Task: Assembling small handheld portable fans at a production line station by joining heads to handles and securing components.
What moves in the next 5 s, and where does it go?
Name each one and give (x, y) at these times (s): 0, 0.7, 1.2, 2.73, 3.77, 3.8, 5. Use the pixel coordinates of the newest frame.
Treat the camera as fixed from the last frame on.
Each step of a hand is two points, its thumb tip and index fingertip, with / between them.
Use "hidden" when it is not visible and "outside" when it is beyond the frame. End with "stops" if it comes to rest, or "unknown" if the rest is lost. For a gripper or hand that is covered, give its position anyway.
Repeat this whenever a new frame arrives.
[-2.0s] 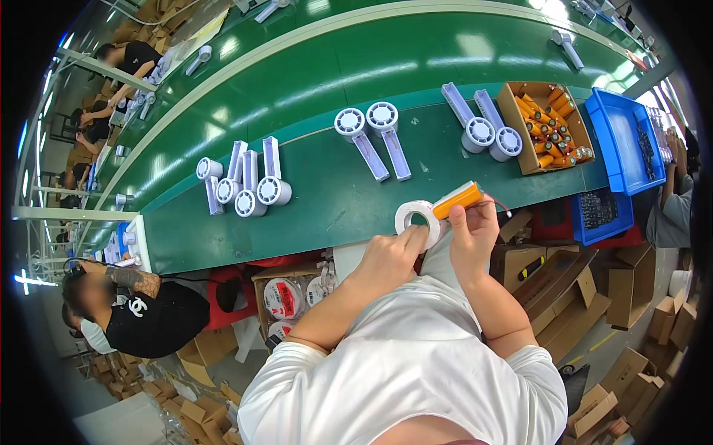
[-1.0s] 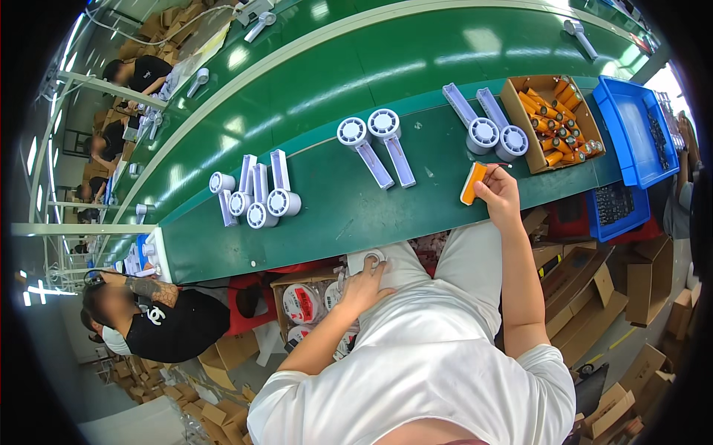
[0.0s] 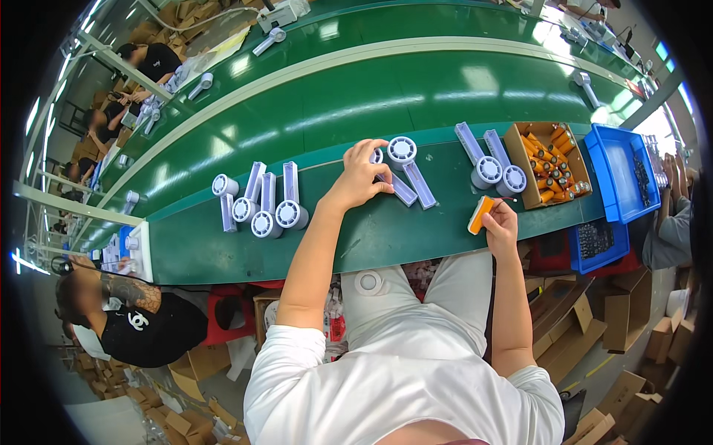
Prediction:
white tape roll: (369, 283) (369, 283) (369, 283) (369, 283) (363, 281) (363, 281) (419, 221)
orange battery with wire: (480, 215) (429, 200) (394, 197) hidden hidden hidden hidden
orange battery with wire: hidden hidden hidden hidden (552, 144) (552, 145) (452, 244)
lavender handheld fan body: (388, 176) (368, 180) (352, 180) (521, 104) stops
left hand: (389, 192)/(385, 184) (380, 159)/(379, 149) (384, 163)/(383, 155) (380, 169)/(383, 157) (374, 292)/(361, 282) (374, 293)/(361, 283) (429, 239)/(424, 224)
right hand: (483, 214)/(482, 202) (430, 199)/(434, 178) (397, 203)/(391, 185) (536, 139)/(540, 139) (557, 139)/(553, 131) (561, 139)/(556, 132) (432, 251)/(438, 252)

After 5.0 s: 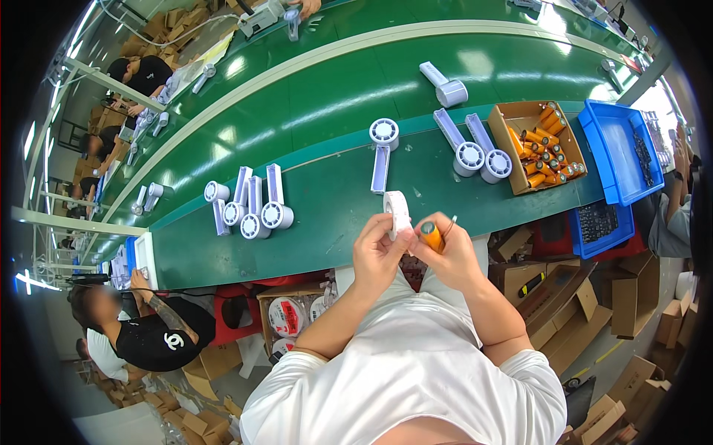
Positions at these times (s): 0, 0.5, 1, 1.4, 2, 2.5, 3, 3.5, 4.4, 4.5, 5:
white tape roll: (397, 214) (390, 209) (393, 214) (404, 236) (412, 241) (369, 270) (352, 275) stops
orange battery with wire: (432, 236) (428, 232) (421, 240) (459, 209) (452, 217) (459, 203) (452, 210) stops
lavender handheld fan body: (382, 150) (382, 150) (382, 150) (382, 150) (382, 150) (382, 150) (382, 150) (382, 150) (401, 141) (402, 144) (392, 144)
left hand: (406, 232)/(403, 217) (405, 230)/(397, 212) (403, 236)/(394, 217) (418, 259)/(406, 242) (404, 268)/(415, 250) (364, 290)/(367, 272) (369, 295)/(356, 275) (371, 256)/(371, 246) (400, 157)/(396, 146) (404, 155)/(397, 147) (394, 133)/(384, 120)
right hand: (412, 244)/(418, 244) (426, 232)/(428, 210) (420, 243)/(427, 223) (459, 206)/(464, 189) (459, 226)/(464, 208) (466, 203)/(468, 186) (455, 211)/(456, 194) stops

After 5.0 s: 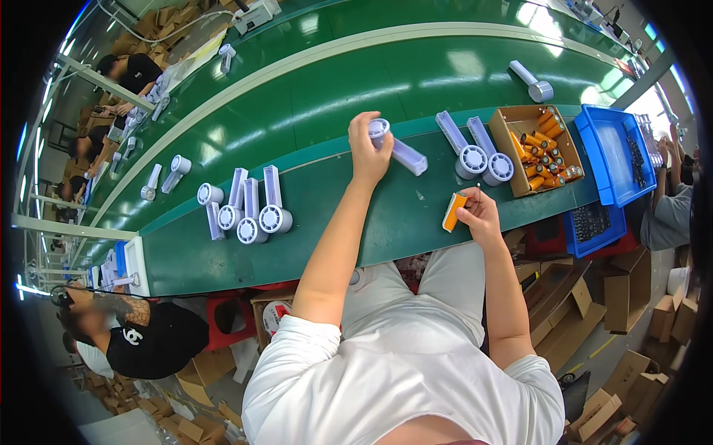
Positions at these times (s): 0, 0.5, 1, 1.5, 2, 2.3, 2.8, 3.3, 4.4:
orange battery with wire: (455, 212) (460, 208) (420, 183) (404, 177) (402, 150) hidden hidden hidden hidden
lavender handheld fan body: (394, 146) (385, 161) (379, 166) (368, 164) (361, 140) (419, 81) (529, 87) stops
lavender handheld fan body: (462, 147) (462, 147) (462, 147) (462, 147) (462, 147) (462, 147) (403, 162) (394, 165) (390, 168)
lavender handheld fan body: (491, 154) (491, 154) (491, 154) (491, 154) (491, 154) (491, 154) (491, 154) (455, 166) (462, 167)
left hand: (396, 135)/(387, 122) (399, 139)/(395, 127) (397, 141)/(397, 131) (395, 141)/(396, 130) (374, 126)/(363, 112) (377, 130)/(361, 112) (370, 127)/(370, 113) (389, 141)/(390, 133) (380, 140)/(371, 116)
right hand: (457, 210)/(458, 197) (461, 204)/(462, 188) (418, 182)/(422, 164) (402, 188)/(406, 172) (406, 158)/(402, 123) (436, 96)/(453, 75) (422, 192)/(402, 187) (453, 186)/(438, 178) (535, 116)/(543, 110)

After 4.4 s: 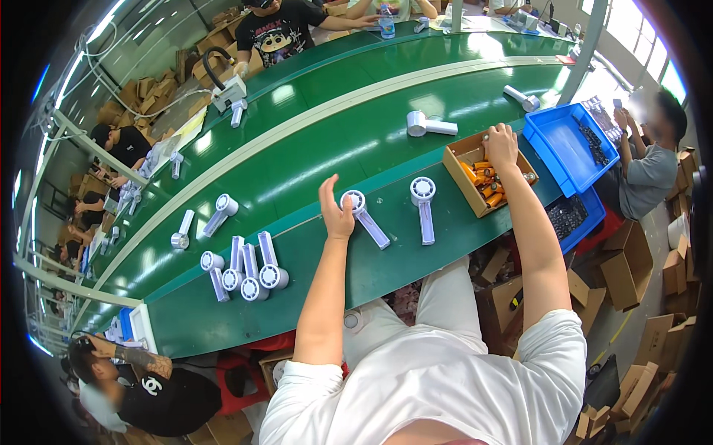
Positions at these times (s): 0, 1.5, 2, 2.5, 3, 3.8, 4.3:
white tape roll: (352, 320) (384, 260) (367, 256) (372, 253) (369, 255) (393, 270) (401, 314)
orange battery with wire: hidden (422, 250) (406, 253) (398, 267) (397, 265) (407, 233) (455, 192)
left hand: (352, 195)/(342, 177) (393, 278)/(387, 257) (375, 260)/(377, 253) (388, 272)/(377, 256) (386, 271)/(373, 256) (390, 294)/(396, 279) (395, 335)/(402, 319)
right hand: (485, 142)/(491, 133) (401, 249)/(400, 250) (398, 264)/(398, 252) (397, 273)/(394, 249) (396, 275)/(394, 249) (399, 238)/(403, 220) (458, 190)/(457, 175)

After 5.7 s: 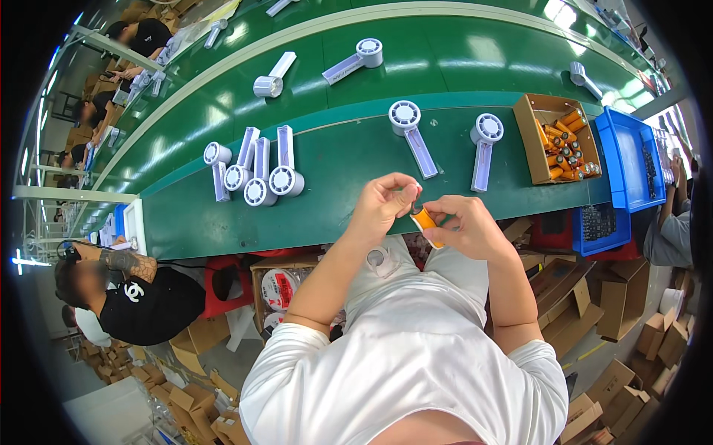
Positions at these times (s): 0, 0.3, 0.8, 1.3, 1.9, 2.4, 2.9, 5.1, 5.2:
orange battery with wire: (427, 226) (431, 224) (435, 176) (435, 177) (440, 162) (422, 153) hidden hidden hidden
lavender handheld fan body: (412, 133) (412, 133) (418, 143) (417, 140) (406, 138) (394, 139) (387, 135) (411, 59) (411, 59)
lavender handheld fan body: (273, 77) (273, 77) (273, 77) (273, 77) (273, 77) (273, 77) (273, 77) (381, 141) (374, 141)
lavender handheld fan body: (355, 60) (355, 60) (355, 60) (355, 60) (355, 60) (355, 60) (355, 60) (480, 54) (473, 56)
left hand: (412, 189)/(415, 185) (416, 190)/(413, 184) (404, 141)/(411, 140) (413, 153)/(413, 141) (416, 118)/(417, 111) (415, 124)/(416, 115) (408, 121)/(415, 116) (375, 152)/(356, 120) (368, 152)/(347, 121)
right hand: (429, 236)/(425, 211) (433, 228)/(427, 208) (433, 178)/(437, 160) (431, 176)/(433, 165) (434, 164)/(439, 140) (419, 162)/(421, 137) (419, 168)/(416, 149) (452, 72)/(457, 69) (448, 74)/(451, 71)

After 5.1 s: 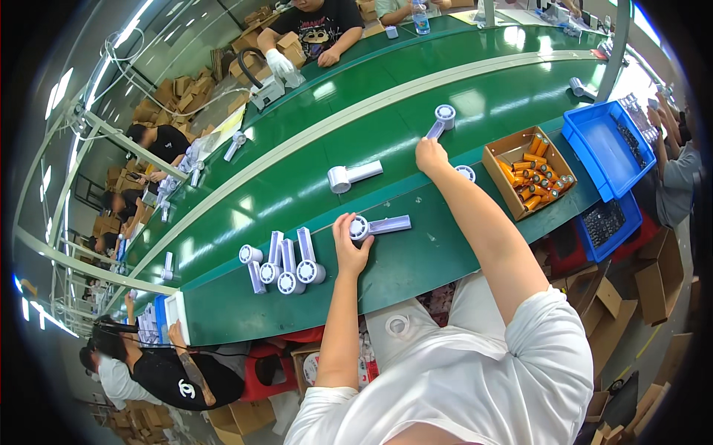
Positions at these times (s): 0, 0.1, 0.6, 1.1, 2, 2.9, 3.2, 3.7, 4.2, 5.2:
white tape roll: (398, 325) (398, 325) (398, 325) (402, 325) (411, 325) (410, 291) (399, 287) (392, 283) (362, 277) (400, 284)
orange battery with wire: hidden hidden hidden hidden (494, 219) (442, 296) (433, 306) (450, 294) (465, 282) (428, 300)
lavender handheld fan body: (375, 227) (370, 228) (368, 234) (361, 238) stops
lavender handheld fan body: (440, 123) (433, 129) (425, 213) stops
strip of tape backing paper: hidden hidden hidden hidden (422, 313) (414, 318) (411, 309) (407, 319) (420, 295) hidden
left hand: (376, 237)/(354, 214) (370, 238)/(348, 216) (364, 231)/(340, 215) (417, 320)/(420, 317) (419, 338)/(411, 332) (427, 318)/(414, 289) (412, 302)/(409, 285) (390, 290)/(398, 284) (363, 284)/(368, 275) (417, 298)/(407, 283)
right hand: (424, 148)/(428, 143) (420, 152)/(422, 148) (449, 245)/(448, 236) (534, 141)/(537, 128) (502, 201)/(486, 197) (418, 297)/(422, 289) (417, 304)/(420, 299) (419, 331)/(419, 328) (447, 288)/(455, 287) (423, 302)/(427, 283)

